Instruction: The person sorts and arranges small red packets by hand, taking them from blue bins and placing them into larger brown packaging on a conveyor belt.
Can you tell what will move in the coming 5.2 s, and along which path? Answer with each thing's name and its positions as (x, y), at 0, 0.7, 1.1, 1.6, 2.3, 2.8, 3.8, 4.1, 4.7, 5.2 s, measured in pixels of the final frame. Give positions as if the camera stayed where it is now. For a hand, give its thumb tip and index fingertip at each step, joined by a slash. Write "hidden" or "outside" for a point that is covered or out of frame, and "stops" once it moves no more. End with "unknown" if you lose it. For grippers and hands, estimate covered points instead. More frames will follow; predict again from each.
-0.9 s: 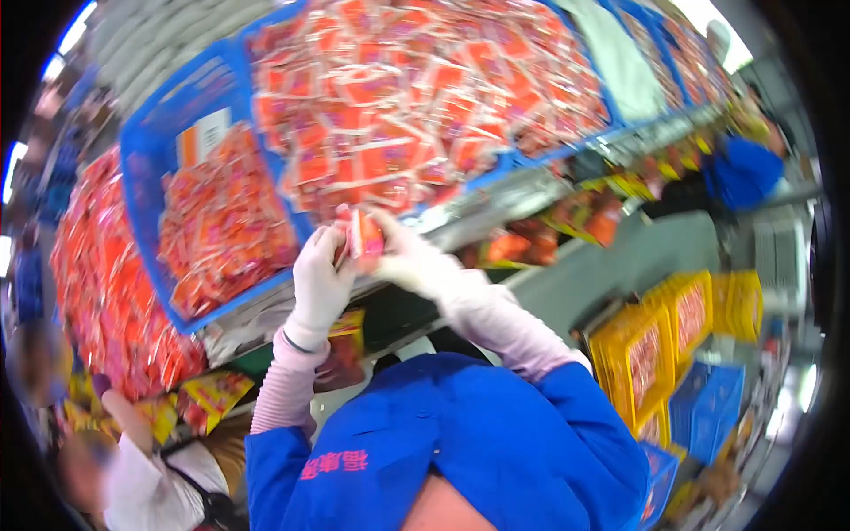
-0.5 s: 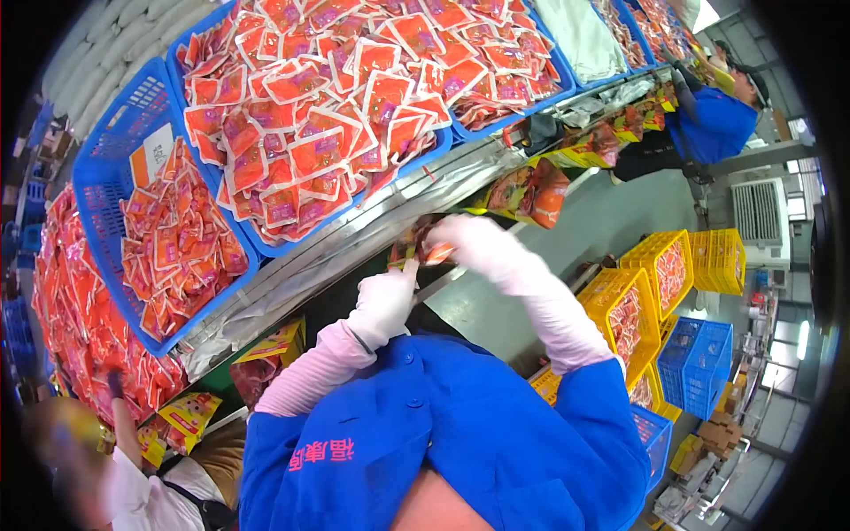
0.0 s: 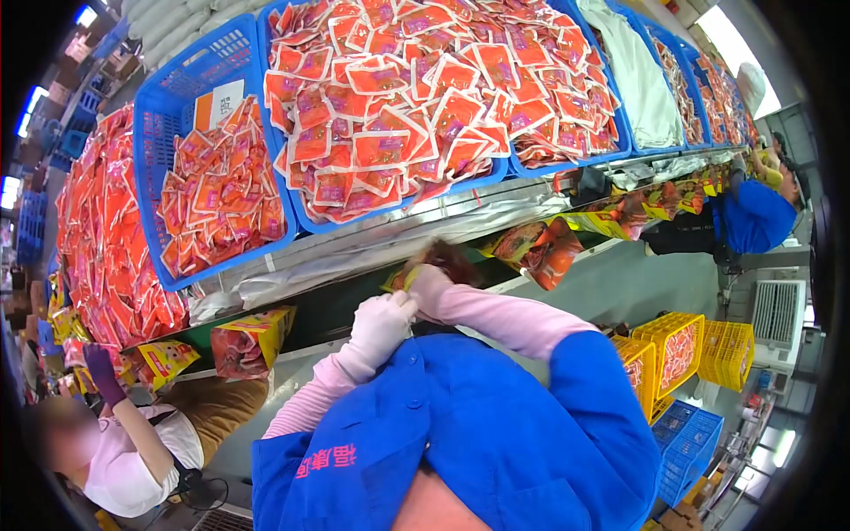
red packet with white border: hidden (368, 131) (510, 201) hidden hidden hidden hidden hidden hidden hidden
small red packet: hidden hidden hidden hidden (257, 215) (458, 277) hidden hidden hidden hidden
red packet with white border: hidden hidden hidden hidden (390, 134) (443, 127) hidden hidden hidden hidden
red packet with white border: hidden hidden hidden hidden hidden hidden (395, 132) (415, 141) (427, 226) (392, 264)
small red packet: hidden hidden hidden hidden hidden hidden hidden (245, 224) (400, 269) (398, 326)
small orange-red packet: hidden hidden hidden hidden hidden hidden hidden hidden (383, 225) (364, 242)
left hand: (411, 317)/(410, 312) (315, 342)/(313, 326) (479, 304)/(487, 283) (421, 319)/(418, 321) (253, 217)/(251, 214) (447, 289)/(454, 272) (252, 205)/(240, 194) (239, 215)/(238, 216) (374, 232)/(376, 227) (366, 285)/(374, 263)
right hand: (412, 302)/(416, 295) (368, 145)/(368, 137) (518, 198)/(512, 179) (429, 304)/(430, 300) (380, 175)/(388, 164) (447, 156)/(447, 145) (397, 145)/(402, 142) (418, 153)/(421, 145) (437, 249)/(438, 241) (400, 254)/(404, 248)

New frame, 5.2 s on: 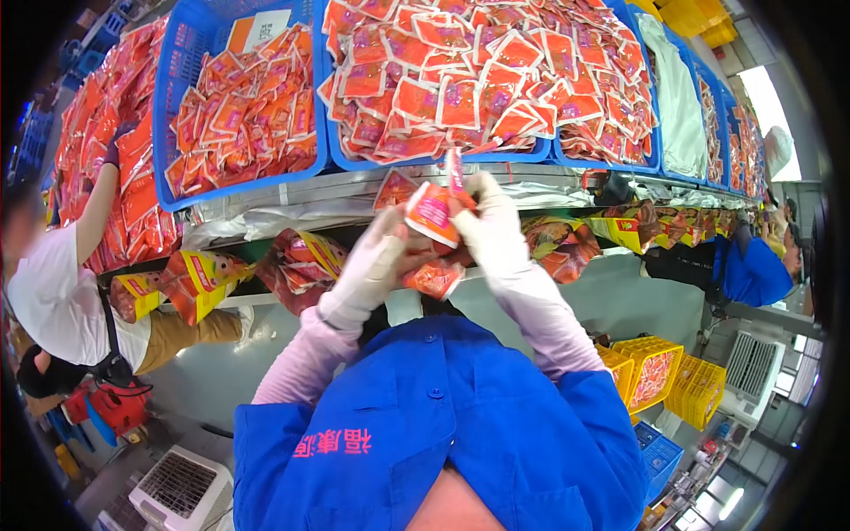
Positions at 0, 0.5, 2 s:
red packet with white border: (437, 212) (385, 256) hidden
small orange-red packet: (394, 191) (394, 191) (472, 198)
left hand: (410, 227)/(419, 207) (364, 273)/(366, 269) (384, 152)/(390, 142)
right hand: (447, 204)/(452, 199) (404, 255)/(399, 247) (473, 198)/(470, 187)

